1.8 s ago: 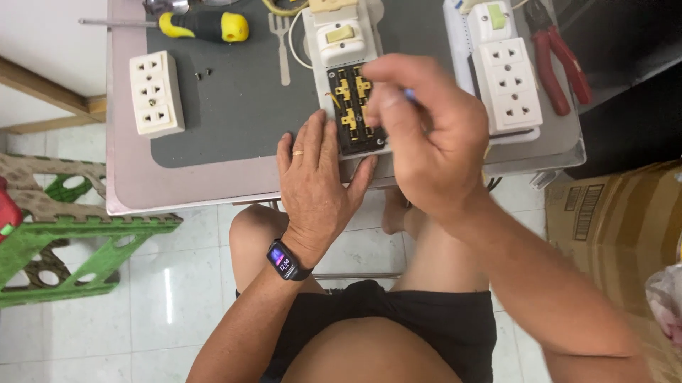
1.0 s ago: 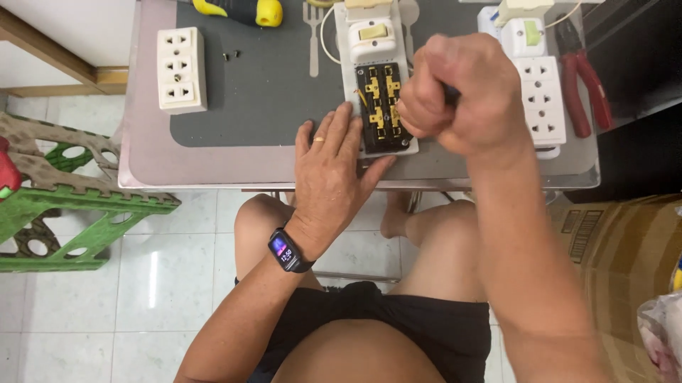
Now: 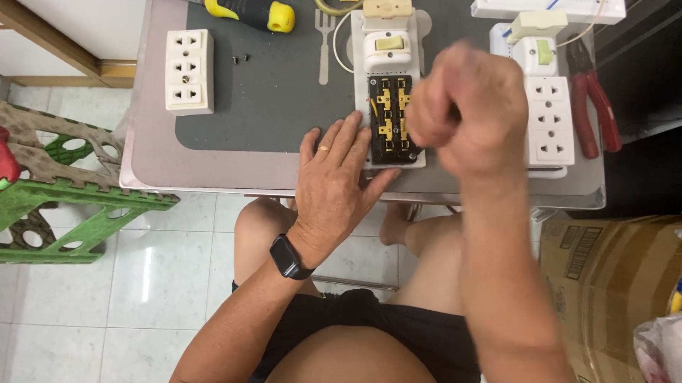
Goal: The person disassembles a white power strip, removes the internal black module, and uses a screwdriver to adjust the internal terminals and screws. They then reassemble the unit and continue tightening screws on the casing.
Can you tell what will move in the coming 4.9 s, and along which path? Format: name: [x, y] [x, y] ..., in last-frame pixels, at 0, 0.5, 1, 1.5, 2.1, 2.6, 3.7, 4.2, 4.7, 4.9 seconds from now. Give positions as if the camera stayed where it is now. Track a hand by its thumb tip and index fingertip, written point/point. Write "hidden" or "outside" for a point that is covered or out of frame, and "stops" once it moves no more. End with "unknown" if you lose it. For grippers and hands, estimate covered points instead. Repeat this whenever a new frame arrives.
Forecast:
dark screwdriver with blue cap: [452, 113] [441, 113] [422, 138] [436, 128] [435, 120] [446, 132] [408, 207] [254, 326] outside [296, 264]
left hand: [398, 167]/[366, 132] [395, 167]/[365, 131] [395, 165]/[365, 130] [394, 167]/[366, 131] [395, 167]/[366, 131] [394, 169]/[366, 131] [364, 227]/[382, 249] unknown
right hand: [461, 57]/[442, 111] [448, 59]/[406, 106] [422, 64]/[398, 53] [425, 118]/[440, 118] [443, 114]/[413, 81] [422, 116]/[413, 78] [369, 221]/[375, 217] unknown

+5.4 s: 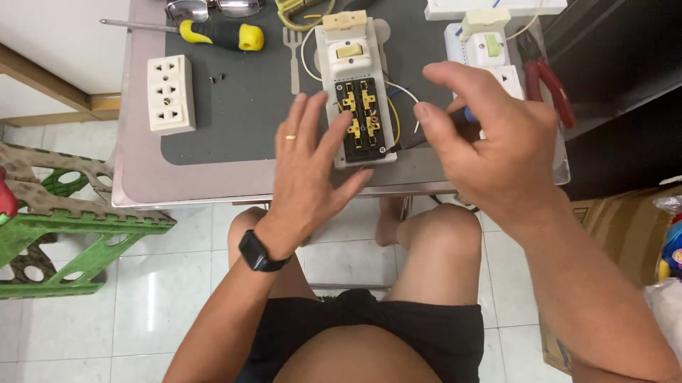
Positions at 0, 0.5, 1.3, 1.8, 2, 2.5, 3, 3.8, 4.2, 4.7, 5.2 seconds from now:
dark screwdriver with blue cap: [437, 132] [426, 121] [414, 123] [419, 131] [429, 127] [427, 132] [431, 135] [433, 130] [450, 115] [389, 67] [347, 58]
long silver screw: [383, 150] [383, 150] [383, 150] [383, 150] [391, 148] hidden hidden hidden hidden hidden [213, 88]
left hand: [367, 170]/[351, 114] [364, 165]/[355, 117] [364, 166]/[356, 120] [375, 161]/[368, 122] [388, 155]/[381, 146] [399, 156]/[394, 121] [399, 152]/[385, 125] [397, 150]/[380, 145] [391, 145]/[370, 136] [224, 80]/[220, 91] [344, 141]/[318, 90]
right hand: [423, 101]/[433, 76] [410, 101]/[403, 80] [411, 108]/[378, 78] [414, 122]/[372, 87] [421, 108]/[391, 91] [432, 126]/[398, 99] [414, 121]/[406, 104] [428, 123]/[410, 89] [456, 92]/[461, 52] [376, 54]/[366, 14] [345, 41]/[329, 9]

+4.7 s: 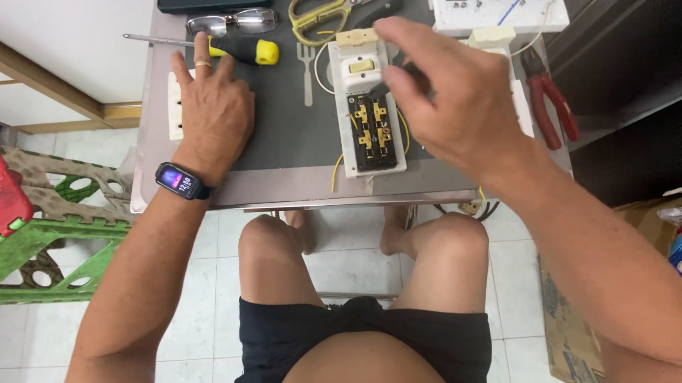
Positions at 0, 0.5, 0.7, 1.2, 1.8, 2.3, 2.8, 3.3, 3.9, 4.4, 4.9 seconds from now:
dark screwdriver with blue cap: [403, 79] [361, 70] [342, 67] [338, 73] [333, 80] [334, 76] [329, 81] [329, 73] [336, 77] [342, 80] [345, 55]
left hand: [240, 90]/[236, 100] [355, 148]/[331, 100] [372, 159]/[339, 108] [370, 164]/[340, 112] [369, 163]/[339, 112] [371, 167]/[342, 114] stops
right hand: [390, 66]/[382, 31] [360, 55]/[346, 26] [335, 19]/[313, 13] outside/[339, 14] outside/[315, 31] outside/[320, 52] [290, 15]/[334, 57] outside/[320, 55] outside/[331, 18] outside/[347, 17] outside/[339, 4]

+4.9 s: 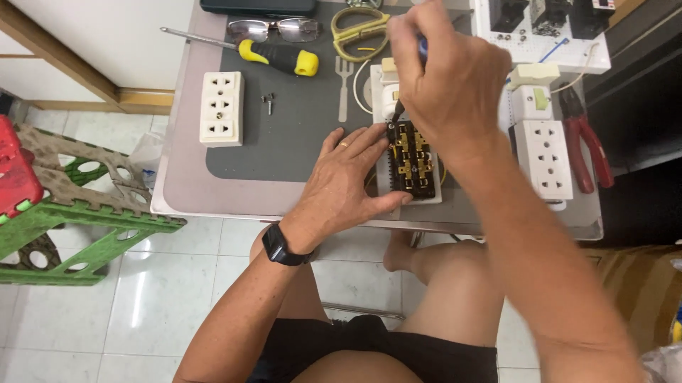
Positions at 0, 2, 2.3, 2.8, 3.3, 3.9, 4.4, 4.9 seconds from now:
dark screwdriver with blue cap: [407, 85] hidden hidden [423, 88] [484, 82] [482, 131] [461, 135] [469, 132]
long silver screw: [391, 126] hidden hidden [393, 120] [396, 120] [400, 119] [361, 117] [321, 115]
left hand: [408, 198]/[384, 141] [332, 353]/[332, 324] [366, 147]/[367, 132] [384, 127]/[398, 120] [387, 119]/[382, 120] [387, 123]/[391, 123] [386, 104]/[392, 108] [312, 109]/[312, 107]
right hand: [405, 21]/[410, 35] [422, 66]/[416, 44] [410, 69]/[415, 51] [428, 80]/[405, 30] [499, 68]/[499, 31] [515, 141]/[526, 124] [463, 145]/[470, 132] [476, 143]/[477, 131]

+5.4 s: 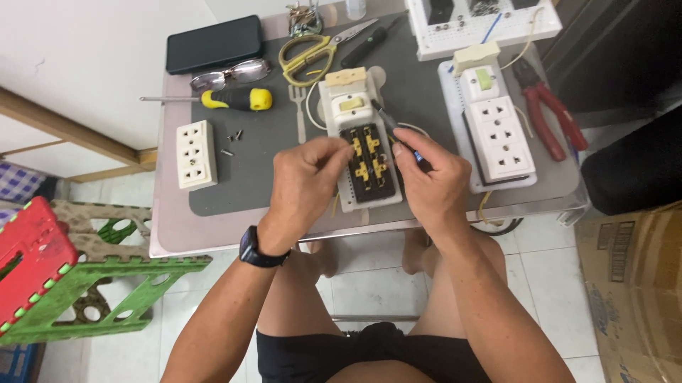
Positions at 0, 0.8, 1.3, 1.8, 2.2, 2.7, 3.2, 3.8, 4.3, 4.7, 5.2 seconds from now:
dark screwdriver with blue cap: [401, 135] [403, 132] [405, 134] [392, 133] [398, 131] [396, 123] [403, 121] [408, 128] [418, 122] [445, 112] [588, 100]
black socket module with brass contacts: [368, 162] [368, 162] [368, 162] [368, 162] [368, 162] [310, 141] [255, 121] [239, 151] stops
white perforated board with switch and fuse: [359, 137] [359, 137] [359, 137] [359, 137] [359, 137] [359, 137] [359, 137] [359, 137] [364, 152] [372, 147] [321, 137]
short yellow wire: [337, 197] [230, 159] [223, 142] stops
short white wire: hidden hidden hidden hidden [240, 160] [203, 109] stops
left hand: [349, 150]/[353, 152] [221, 113]/[213, 124] [371, 161]/[368, 165] [347, 116]/[334, 131] [217, 123]/[229, 134] [375, 172]/[353, 127] [267, 145]/[248, 102] [335, 141]/[324, 103] [355, 139]/[350, 88] [356, 138]/[343, 90] [296, 124]/[253, 58]
right hand: [402, 143]/[399, 129] [408, 148]/[404, 136] [409, 146]/[404, 130] [395, 153]/[385, 143] [404, 147]/[398, 136] [410, 144]/[404, 129] [413, 140]/[408, 129] [417, 147]/[418, 123] [428, 144]/[438, 116] [478, 122]/[483, 111] [648, 91]/[667, 70]

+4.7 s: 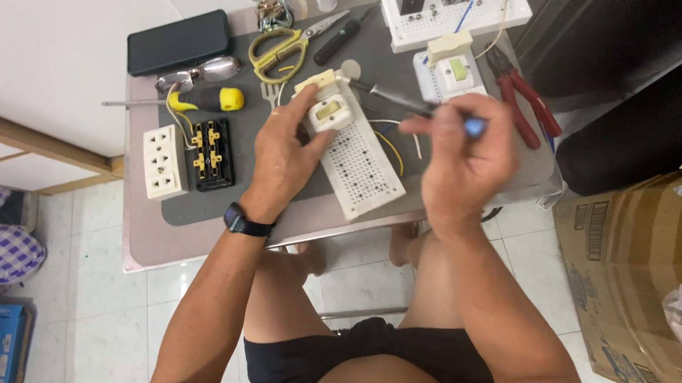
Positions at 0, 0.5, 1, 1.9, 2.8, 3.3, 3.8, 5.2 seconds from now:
dark screwdriver with blue cap: [413, 105] [552, 87] [350, 100] [257, 99] [256, 116] [290, 119] [292, 126] [291, 120]
white perforated board with switch and fuse: [346, 144] [290, 137] [328, 171] stops
left hand: [330, 135]/[312, 85] [263, 124]/[211, 56] [312, 161]/[297, 128] [310, 162]/[298, 131] [308, 159]/[302, 143] [317, 161]/[299, 130] stops
right hand: [446, 114]/[451, 103] [608, 76]/[626, 54] [379, 29]/[330, 21] [234, 100]/[232, 116] [232, 98]/[208, 80] [283, 99]/[288, 100] [279, 97]/[270, 98] [294, 105]/[254, 84]

